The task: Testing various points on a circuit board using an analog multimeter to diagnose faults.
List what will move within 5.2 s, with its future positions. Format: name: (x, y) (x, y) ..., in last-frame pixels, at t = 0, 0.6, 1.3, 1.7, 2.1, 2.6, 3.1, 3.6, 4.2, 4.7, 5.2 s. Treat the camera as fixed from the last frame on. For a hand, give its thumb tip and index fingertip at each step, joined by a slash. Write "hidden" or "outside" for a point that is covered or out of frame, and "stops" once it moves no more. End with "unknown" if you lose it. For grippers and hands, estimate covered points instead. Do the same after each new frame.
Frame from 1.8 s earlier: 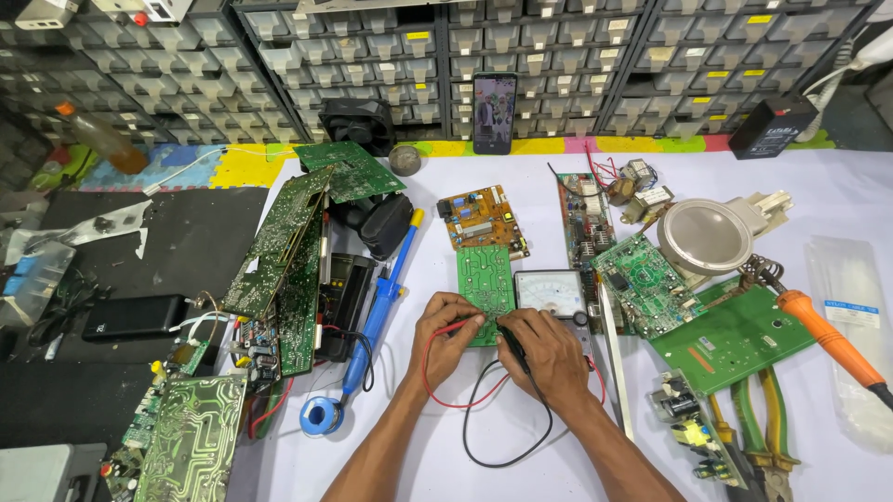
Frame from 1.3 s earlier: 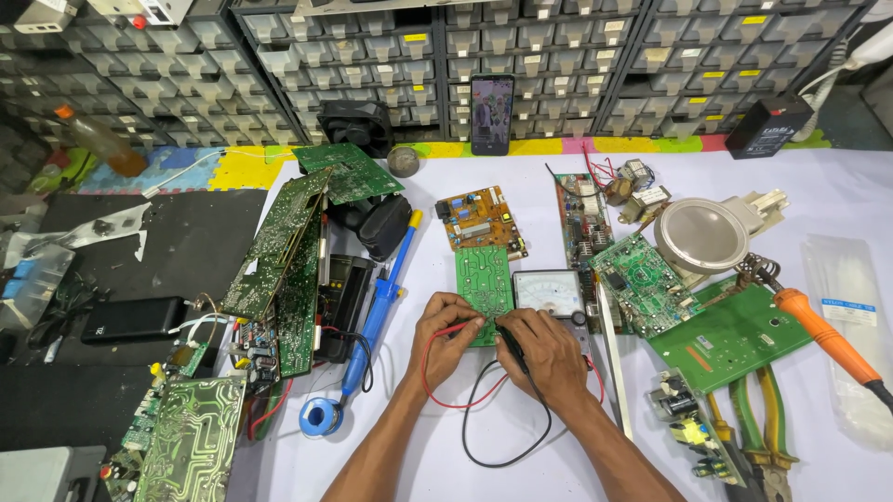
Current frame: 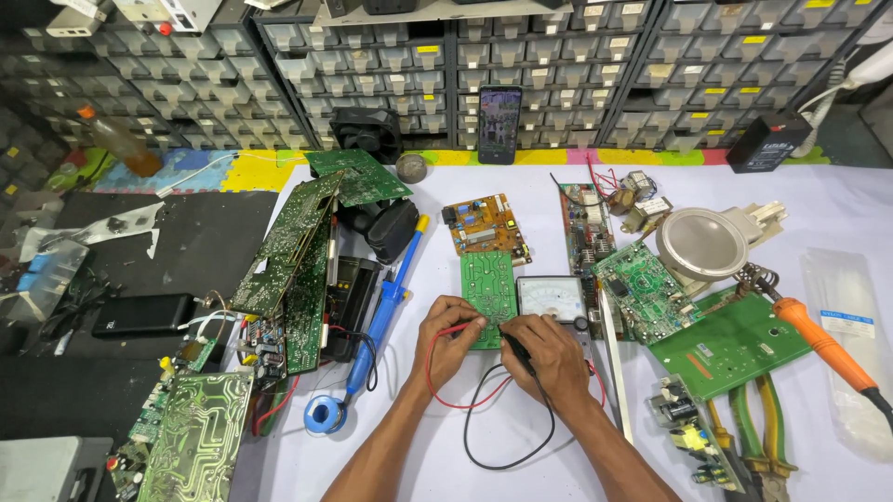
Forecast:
right hand: (497, 338)/(500, 337) (501, 338)/(501, 333) (508, 333)/(513, 316) stops

